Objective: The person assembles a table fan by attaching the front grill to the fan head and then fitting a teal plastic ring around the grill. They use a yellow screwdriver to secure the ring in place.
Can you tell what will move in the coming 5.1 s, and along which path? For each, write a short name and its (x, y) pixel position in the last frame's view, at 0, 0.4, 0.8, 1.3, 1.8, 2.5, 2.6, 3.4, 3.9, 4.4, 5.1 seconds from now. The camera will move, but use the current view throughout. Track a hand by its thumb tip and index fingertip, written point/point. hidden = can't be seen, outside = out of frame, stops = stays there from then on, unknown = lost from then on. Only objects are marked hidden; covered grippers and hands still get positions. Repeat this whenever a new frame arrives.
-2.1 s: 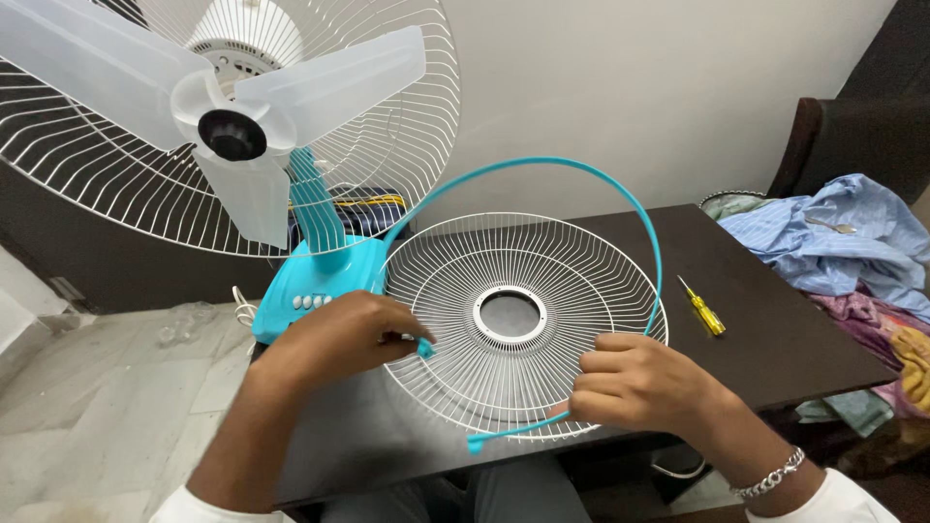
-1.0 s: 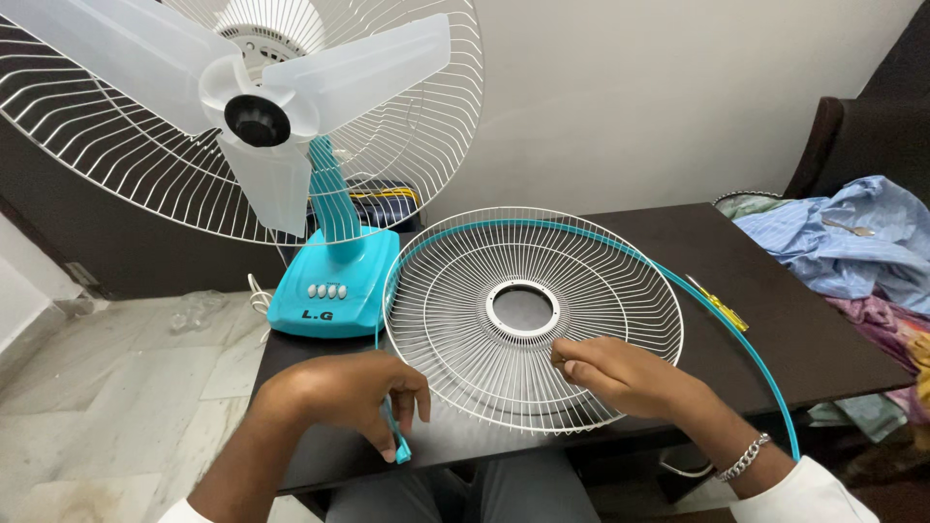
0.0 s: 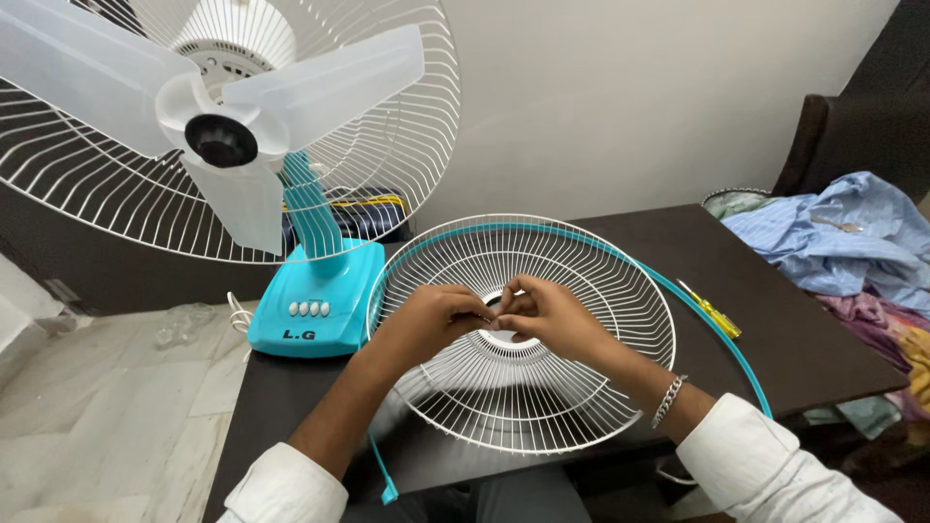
white wire front grill: (516, 320) (511, 316) (511, 311) (504, 307) stops
small metal screw: hidden hidden hidden (483, 316) (485, 314) (485, 310) (482, 310) (488, 311) (452, 360) (459, 347) (468, 338)
left hand: (486, 326)/(492, 313) (481, 320)/(486, 309) (481, 323)/(484, 313) (483, 314)/(479, 320) (481, 314)/(477, 318) (484, 317)/(475, 307) (483, 315)/(476, 311) (482, 322)/(479, 316) (470, 353)/(463, 346) (477, 353)/(473, 341) (478, 345)/(475, 331)
right hand: (500, 316)/(502, 307) (491, 315)/(486, 322) (495, 323)/(496, 326) (490, 328)/(495, 321) (490, 326)/(497, 316) (492, 320)/(498, 313) (492, 320)/(498, 313) (495, 319)/(500, 311) (466, 368)/(469, 356) (472, 364)/(476, 350) (477, 359)/(482, 346)

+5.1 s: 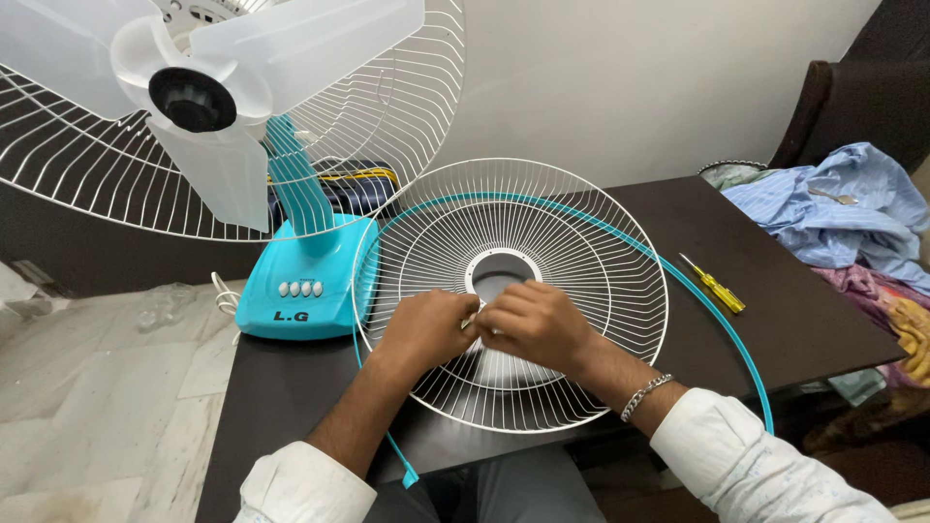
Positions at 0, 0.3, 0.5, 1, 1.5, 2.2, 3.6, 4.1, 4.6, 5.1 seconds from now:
teal plastic ring: (549, 203) (549, 203) (549, 203) (549, 203) (549, 203) (549, 203) (549, 203) (549, 203) (549, 203) (569, 193)
small metal screw: (469, 320) (487, 295) (485, 288) (486, 286) (491, 290) (490, 289) (486, 276) hidden hidden hidden
left hand: (479, 326)/(476, 312) (488, 304)/(485, 285) (484, 297)/(481, 285) (483, 286)/(478, 286) (488, 297)/(476, 288) (484, 287)/(477, 291) (479, 277)/(471, 297) (442, 244)/(443, 275) (373, 434)/(370, 389) (379, 442)/(373, 428)
right hand: (479, 341)/(484, 327) (490, 304)/(500, 295) (493, 298)/(501, 288) (495, 295)/(501, 285) (496, 295)/(503, 285) (493, 296)/(500, 286) (500, 289)/(500, 276) (545, 242)/(539, 255) (702, 290)/(748, 284) (752, 312)/(772, 304)

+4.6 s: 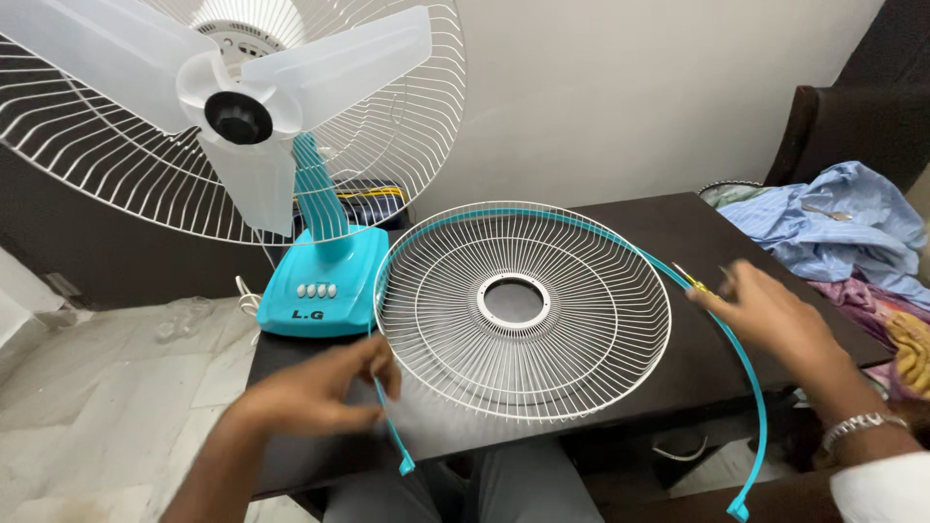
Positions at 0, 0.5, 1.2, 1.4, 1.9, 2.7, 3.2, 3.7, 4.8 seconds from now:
teal plastic ring: (555, 218) (565, 207) (515, 206) (494, 173) (488, 174) (497, 184) stops
left hand: (386, 416)/(383, 377) (390, 429)/(385, 416) (463, 355)/(456, 338) (477, 360)/(468, 342) (475, 375)/(479, 353) (506, 377)/(498, 341) (504, 361)/(490, 328) (491, 352)/(481, 321) (501, 347)/(483, 325)
right hand: (692, 297)/(735, 291) (741, 319)/(761, 312) (656, 266)/(662, 273) (584, 314)/(592, 311) (565, 414)/(571, 379) (567, 359)/(570, 344) (572, 349)/(586, 337) (572, 348)/(613, 341) (552, 342)/(537, 323)

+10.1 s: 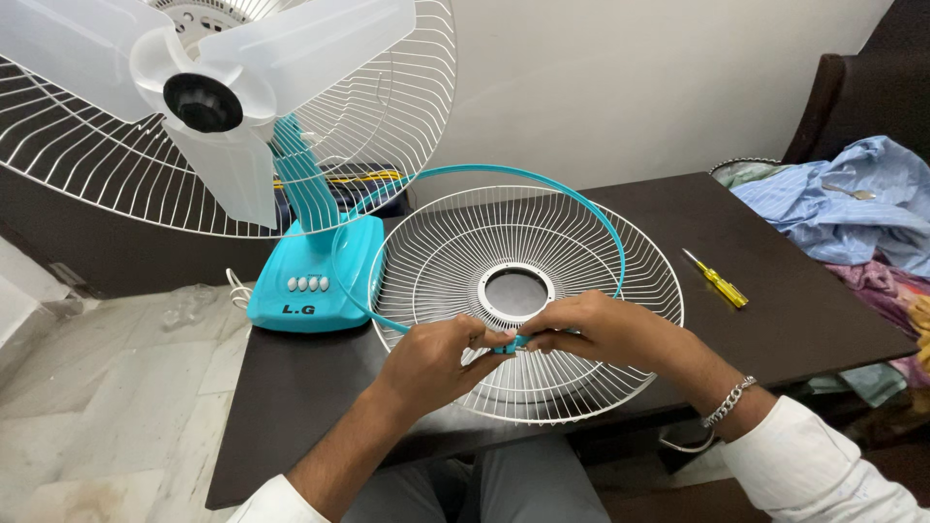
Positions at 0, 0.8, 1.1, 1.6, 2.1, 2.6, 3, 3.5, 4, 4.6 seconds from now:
teal plastic ring: (491, 169) (486, 168) (488, 167) (483, 164) (483, 152) (484, 141) stops
left hand: (508, 358)/(485, 333) (507, 365)/(475, 323) (509, 369)/(473, 319) (464, 337)/(468, 325) (473, 334)/(478, 322) (479, 329)/(480, 325) stops
right hand: (537, 350)/(525, 335) (520, 353)/(514, 329) (520, 359)/(497, 341) (523, 341)/(496, 327) stops

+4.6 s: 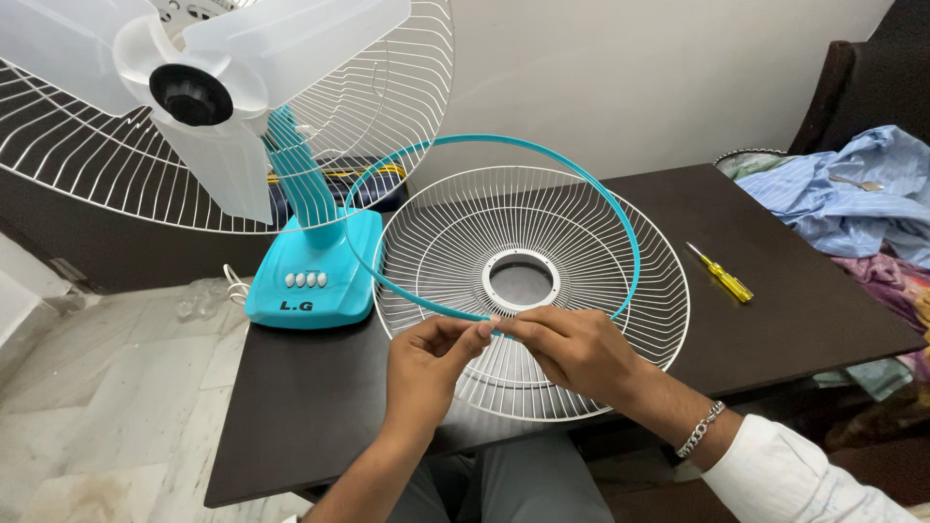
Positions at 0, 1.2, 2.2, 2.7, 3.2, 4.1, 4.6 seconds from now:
teal plastic ring: (491, 138) (482, 145) (481, 150) (486, 150) (491, 153) stops
left hand: (484, 329)/(486, 327) (482, 323)/(482, 310) (483, 345)/(480, 316) (488, 353)/(486, 291) (493, 344)/(480, 324) (487, 341)/(479, 330) (488, 356)/(475, 337)

